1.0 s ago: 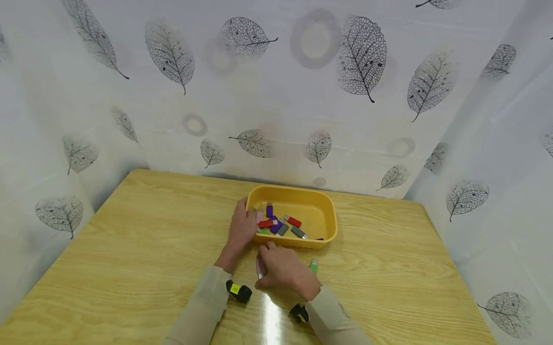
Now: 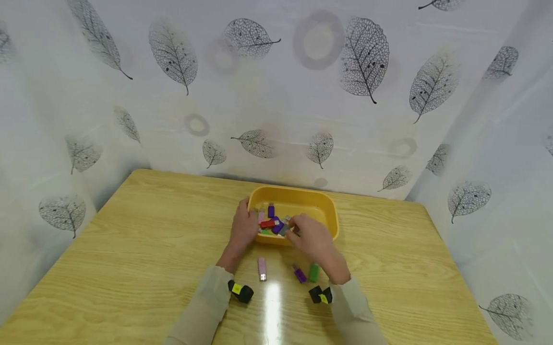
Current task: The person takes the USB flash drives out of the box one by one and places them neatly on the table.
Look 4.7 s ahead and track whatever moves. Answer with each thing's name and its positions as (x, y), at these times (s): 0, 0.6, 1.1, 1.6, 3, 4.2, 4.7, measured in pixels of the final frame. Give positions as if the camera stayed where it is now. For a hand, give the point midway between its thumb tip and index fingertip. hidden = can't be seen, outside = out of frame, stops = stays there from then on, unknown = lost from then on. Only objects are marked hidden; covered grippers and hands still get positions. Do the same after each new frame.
right hand: (286, 234) (284, 229) (283, 230) (286, 226) (296, 226) (297, 228) (297, 222)

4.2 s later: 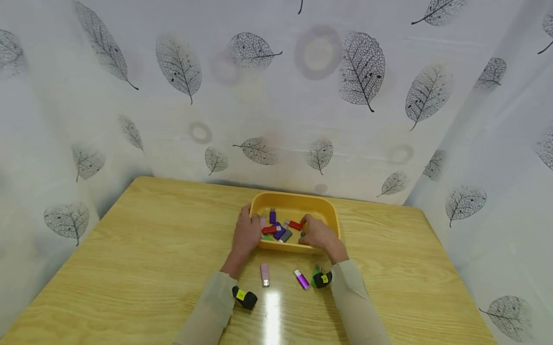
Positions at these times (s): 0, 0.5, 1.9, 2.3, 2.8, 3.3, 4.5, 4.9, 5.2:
gray USB flash drive: (302, 234) (303, 228) (308, 219) (301, 217) (290, 241) hidden (280, 270) stops
right hand: (298, 232) (298, 227) (302, 218) (295, 220) (283, 250) unknown

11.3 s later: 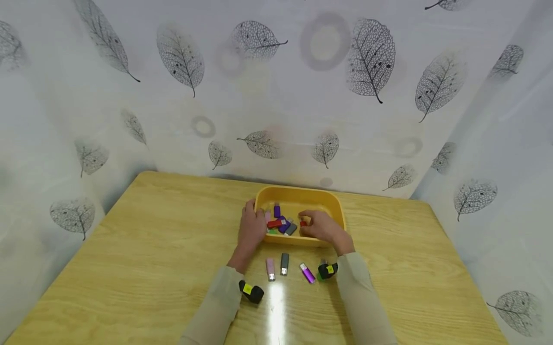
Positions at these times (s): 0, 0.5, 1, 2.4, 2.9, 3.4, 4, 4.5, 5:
red USB flash drive: (303, 223) (304, 226) (302, 222) (323, 233) (329, 243) (331, 258) (329, 263) (331, 267) (330, 276)
right hand: (298, 224) (300, 227) (299, 225) (321, 237) (326, 248) (329, 262) (329, 268) (332, 272) (327, 266)

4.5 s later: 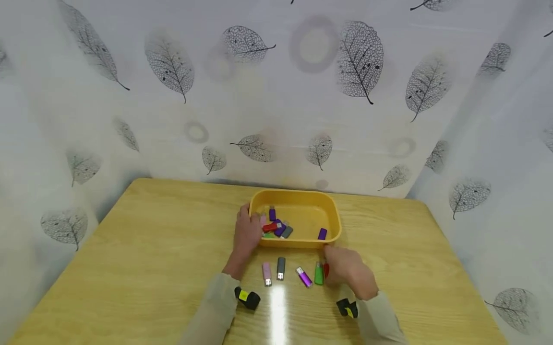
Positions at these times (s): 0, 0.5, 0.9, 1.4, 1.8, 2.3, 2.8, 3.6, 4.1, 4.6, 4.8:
green USB flash drive: hidden hidden hidden hidden hidden hidden hidden (297, 229) (301, 226) (317, 241) (317, 243)
right hand: (327, 274) (322, 268) (302, 240) (289, 231) (286, 231) (283, 231) (283, 229) (295, 233) (299, 231) (313, 245) (312, 246)

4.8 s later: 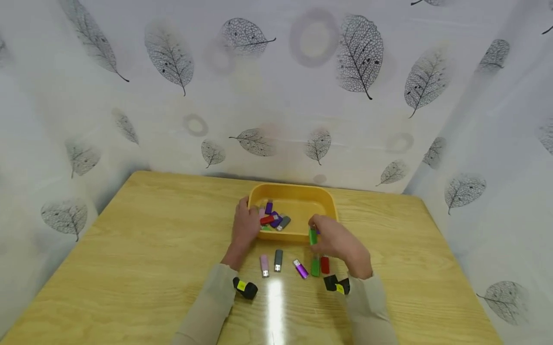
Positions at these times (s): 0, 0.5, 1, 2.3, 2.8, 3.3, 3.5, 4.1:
green USB flash drive: (314, 236) (313, 239) (333, 242) (340, 256) stops
right hand: (309, 238) (310, 240) (328, 243) (337, 259) (337, 261) (335, 254) (336, 249) (334, 233)

